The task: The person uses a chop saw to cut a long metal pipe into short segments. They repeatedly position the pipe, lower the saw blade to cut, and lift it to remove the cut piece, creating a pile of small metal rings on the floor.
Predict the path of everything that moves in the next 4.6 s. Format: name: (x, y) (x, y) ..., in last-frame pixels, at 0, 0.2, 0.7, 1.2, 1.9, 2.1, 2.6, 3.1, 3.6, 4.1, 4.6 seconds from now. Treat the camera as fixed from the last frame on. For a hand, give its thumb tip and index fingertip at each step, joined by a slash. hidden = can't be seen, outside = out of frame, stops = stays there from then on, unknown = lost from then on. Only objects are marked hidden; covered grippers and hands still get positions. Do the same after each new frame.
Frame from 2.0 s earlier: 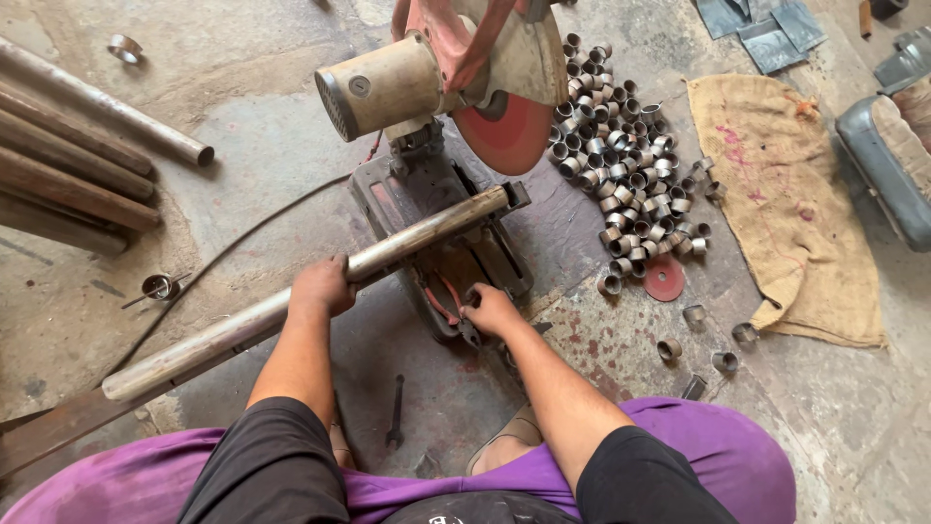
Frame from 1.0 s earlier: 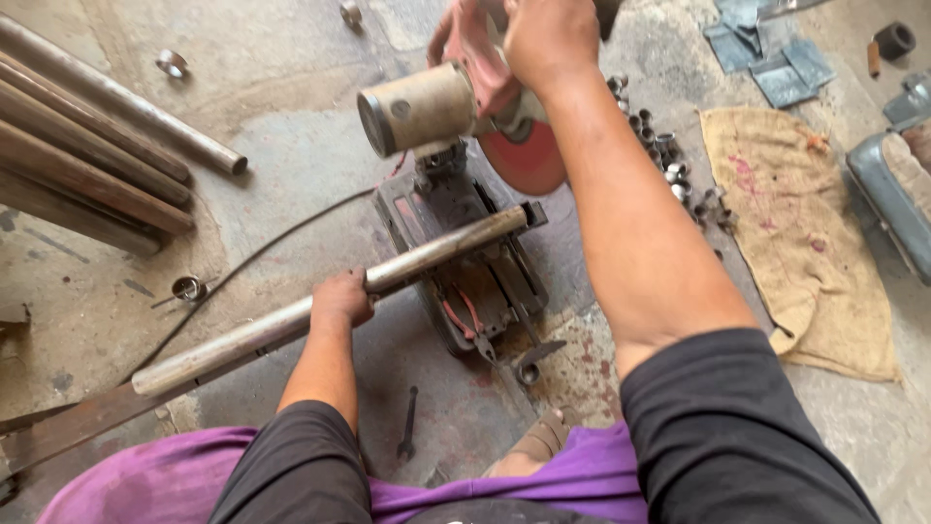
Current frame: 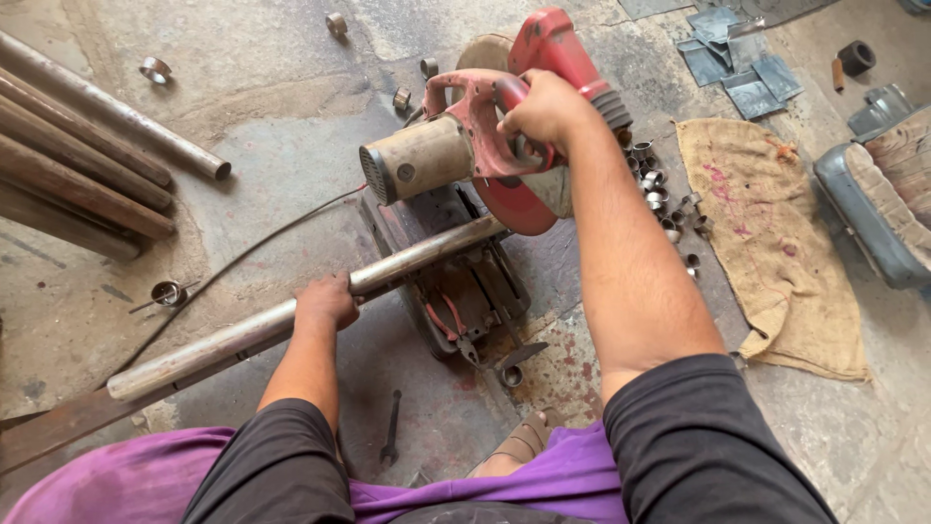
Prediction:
red chop saw head: (492, 138) (489, 142) (490, 145) (490, 146) (489, 146) (488, 146) (488, 148) (489, 150) (491, 151) (492, 155) (491, 161)
right hand: (504, 132)/(512, 99) (503, 139)/(510, 108) (503, 147)/(511, 113) (499, 144)/(511, 116) (498, 145)/(512, 114) (497, 146)/(511, 113) (499, 148)/(509, 128) (499, 150)/(510, 131) (501, 153)/(511, 136) (504, 158)/(515, 140) (507, 168)/(519, 144)

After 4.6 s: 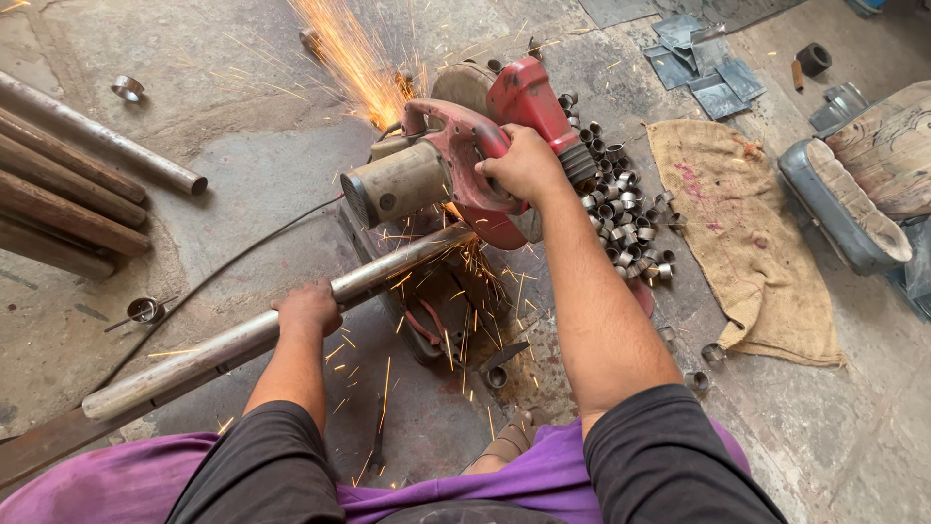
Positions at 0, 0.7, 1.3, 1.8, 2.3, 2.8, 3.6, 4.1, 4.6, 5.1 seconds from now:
red chop saw head: (465, 164) (468, 170) (470, 173) (472, 176) (474, 181) (474, 183) (474, 186) stops
right hand: (479, 171)/(491, 147) (483, 181)/(497, 152) (486, 188)/(497, 159) (488, 196)/(500, 164) (489, 201)/(503, 167) (489, 206)/(506, 171) (491, 211)/(505, 178) (492, 212)/(505, 179) (494, 213)/(507, 180) (499, 220)/(511, 188)

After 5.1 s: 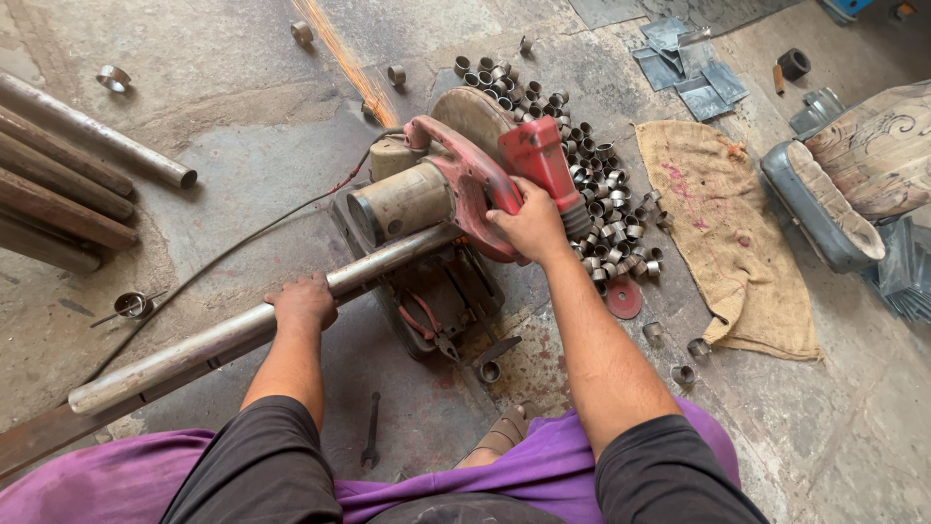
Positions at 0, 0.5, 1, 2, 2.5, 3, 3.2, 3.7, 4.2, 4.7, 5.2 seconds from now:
red chop saw head: (470, 188) (453, 141) (441, 115) (437, 115) (441, 125) (450, 144) stops
left hand: (324, 302)/(316, 280) (315, 300)/(311, 279) (311, 300)/(308, 281) (334, 294)/(315, 273) stops
right hand: (490, 217)/(502, 185) (464, 119)/(484, 92) (448, 76)/(452, 48) (438, 64)/(450, 20) (452, 108)/(449, 46) (463, 139)/(464, 122) (464, 143)/(466, 125) (462, 143)/(464, 125) (464, 145)/(468, 127) stops

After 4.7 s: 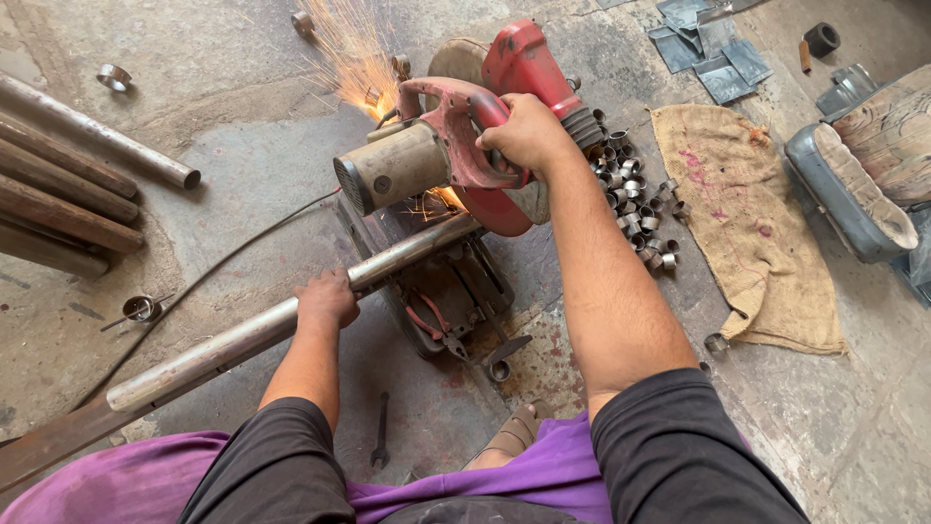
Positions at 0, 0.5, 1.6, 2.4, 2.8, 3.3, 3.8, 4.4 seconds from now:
red chop saw head: (465, 146) (467, 148) (467, 151) (468, 156) (470, 160) (469, 165) (471, 169) (471, 173)
right hand: (482, 144)/(484, 127) (482, 147)/(485, 129) (485, 152)/(487, 135) (488, 163)/(489, 142) (491, 169)/(491, 143) (493, 178)/(494, 148) (494, 186)/(495, 154) (496, 195)/(498, 160)

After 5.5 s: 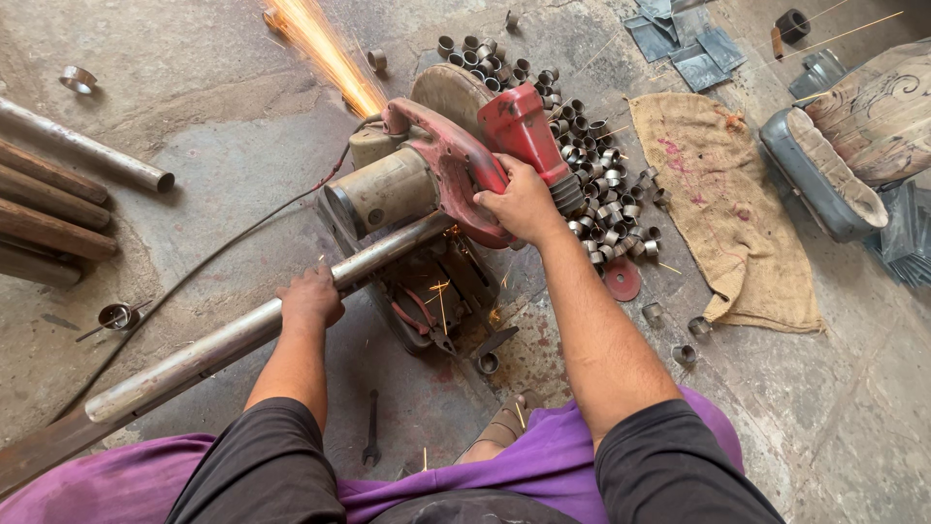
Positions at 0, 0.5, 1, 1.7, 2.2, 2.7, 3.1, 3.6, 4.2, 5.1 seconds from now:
red chop saw head: (452, 173) (452, 174) (451, 176) (452, 175) (454, 175) (457, 183) (444, 129) (436, 94) (418, 75) (418, 75)
red-handled pliers: (423, 320) (423, 320) (423, 320) (423, 320) (423, 320) (423, 320) (423, 320) (423, 320) (418, 306) (481, 270)
left hand: (328, 298)/(322, 271) (328, 297)/(322, 273) (328, 296)/(321, 270) (329, 295)/(321, 267) (332, 295)/(323, 266) (332, 294)/(325, 269) (324, 296)/(320, 268) (322, 296)/(307, 274) (311, 297)/(304, 276) (308, 297)/(305, 276)
right hand: (476, 198)/(480, 162) (477, 201)/(482, 164) (478, 203)/(482, 167) (480, 205)/(484, 168) (483, 207)/(489, 168) (489, 222)/(493, 184) (463, 105)/(477, 75) (445, 63)/(447, 25) (424, 339)/(428, 313) (498, 282)/(485, 268)

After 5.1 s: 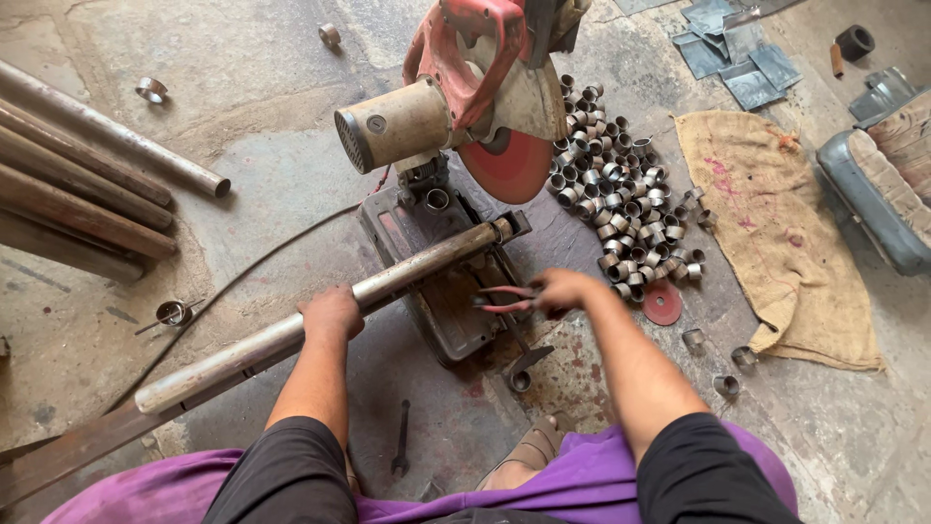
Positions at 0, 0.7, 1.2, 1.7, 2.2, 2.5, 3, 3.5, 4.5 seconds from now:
long steel pipe: (317, 317) (318, 312) (314, 314) (314, 315) (332, 304) stops
red chop saw head: (471, 102) (471, 102) (471, 102) (471, 102) (471, 102) (471, 102) (456, 100) (479, 123) (480, 142)
red-handled pliers: (521, 298) (558, 277) (462, 316) (446, 324) stops
left hand: (347, 315)/(345, 293) (346, 313)/(343, 291) (348, 311)/(343, 289) (345, 313)/(341, 290) (368, 301)/(359, 272) stops
right hand: (538, 312)/(525, 296) (576, 269)/(569, 271) (483, 320)/(478, 319) (465, 346)/(488, 317) (473, 329)/(480, 310) (471, 303)/(474, 286) (482, 31)/(484, 34) (492, 59)/(526, 47) (497, 132)/(494, 121)

